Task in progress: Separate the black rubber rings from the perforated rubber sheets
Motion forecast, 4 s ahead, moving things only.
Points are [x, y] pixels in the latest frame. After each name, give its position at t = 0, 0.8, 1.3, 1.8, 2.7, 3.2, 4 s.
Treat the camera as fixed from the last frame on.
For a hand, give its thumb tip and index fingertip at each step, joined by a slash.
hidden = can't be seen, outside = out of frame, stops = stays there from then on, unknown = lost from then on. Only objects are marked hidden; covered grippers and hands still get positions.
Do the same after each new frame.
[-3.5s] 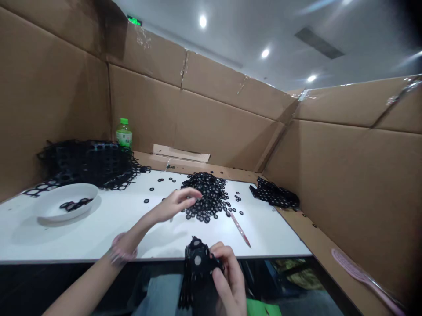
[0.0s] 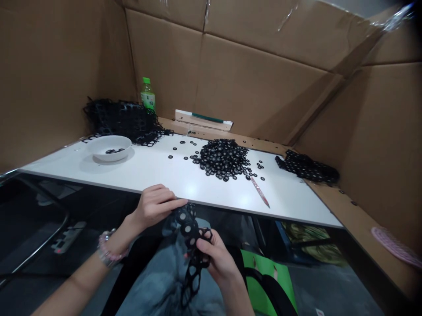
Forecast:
black perforated rubber sheet: [192, 241] [205, 237] [209, 235] [222, 247] [231, 253] [230, 258] [226, 256]
left hand: [175, 203]/[187, 203] [199, 230]/[205, 225] [197, 231]/[203, 232] [205, 257]/[207, 262] [230, 175]/[229, 178] [223, 249]/[218, 249] [217, 264]/[224, 260]
right hand: [197, 240]/[199, 234] [206, 232]/[215, 226] [207, 233]/[213, 227] [236, 225]/[231, 223] [248, 238]/[245, 233] [237, 248]/[239, 239] [233, 245]/[232, 236]

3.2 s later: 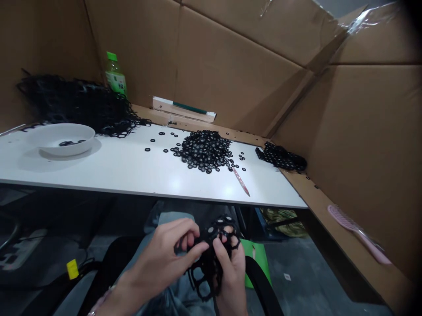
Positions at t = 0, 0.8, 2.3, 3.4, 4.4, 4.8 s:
black perforated rubber sheet: [211, 250] [208, 249] [203, 262] [210, 243] [212, 250] [213, 252]
left hand: [204, 243]/[198, 244] [197, 259]/[204, 254] [203, 150]/[204, 147] [201, 238]/[204, 236] [198, 153]/[198, 154] [211, 164]/[201, 168]
right hand: [218, 239]/[221, 230] [215, 237]/[214, 228] [223, 224]/[215, 223] [209, 232]/[205, 241] [226, 235]/[229, 226] [223, 238]/[228, 232]

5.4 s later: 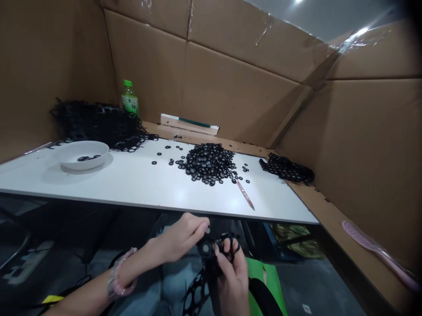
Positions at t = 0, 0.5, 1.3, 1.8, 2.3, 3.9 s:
black perforated rubber sheet: [208, 262] [206, 281] [208, 264] [215, 262] hidden [208, 285]
left hand: [205, 220]/[198, 237] [193, 163]/[190, 166] [209, 249]/[211, 249] [194, 197]/[197, 194] [204, 179]/[196, 180] [182, 170]/[178, 179]
right hand: [222, 249]/[227, 244] [224, 255]/[232, 240] [218, 251]/[228, 243] [234, 243]/[235, 236] unknown

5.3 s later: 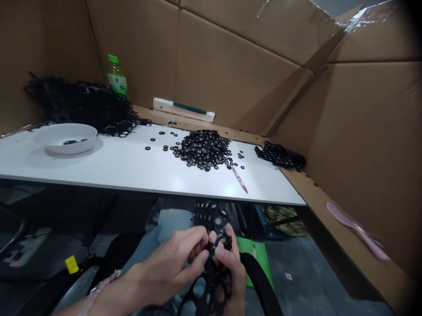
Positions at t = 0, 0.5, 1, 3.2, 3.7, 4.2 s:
black perforated rubber sheet: [211, 250] [203, 254] [204, 250] [205, 274] [202, 264] [198, 257]
left hand: [206, 248]/[202, 256] [194, 241]/[198, 243] [185, 191]/[185, 193] [190, 160]/[185, 158] [199, 224]/[187, 244] [200, 148]/[194, 153]

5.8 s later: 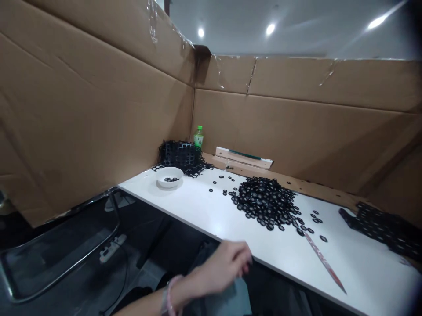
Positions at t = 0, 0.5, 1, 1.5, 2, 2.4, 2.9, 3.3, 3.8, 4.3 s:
black perforated rubber sheet: hidden hidden outside outside outside [287, 305] outside outside outside outside
left hand: [248, 251]/[248, 266] [254, 199]/[253, 197] outside/[281, 304] [290, 294]/[285, 307] [290, 295]/[296, 294] outside [253, 204]/[252, 201] [308, 314]/[310, 298] [295, 310]/[305, 304] [288, 314]/[294, 302]

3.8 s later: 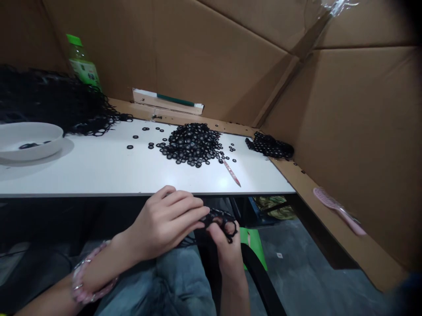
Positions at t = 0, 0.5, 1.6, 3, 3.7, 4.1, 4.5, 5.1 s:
black perforated rubber sheet: [214, 223] [209, 227] [198, 227] [202, 225] [206, 228] [205, 228] [216, 227] [208, 238]
left hand: [202, 220]/[209, 212] [198, 224]/[201, 215] [188, 213]/[182, 205] [178, 143]/[179, 148] [204, 223]/[212, 212] [194, 220]/[201, 217] [181, 229]/[190, 235] [189, 160]/[186, 160]
right hand: [211, 222]/[217, 221] [216, 213]/[220, 223] [201, 220]/[206, 217] [208, 219]/[214, 208] [206, 220]/[219, 211] [204, 219]/[218, 214] [230, 208]/[234, 207] [216, 223]/[225, 215]

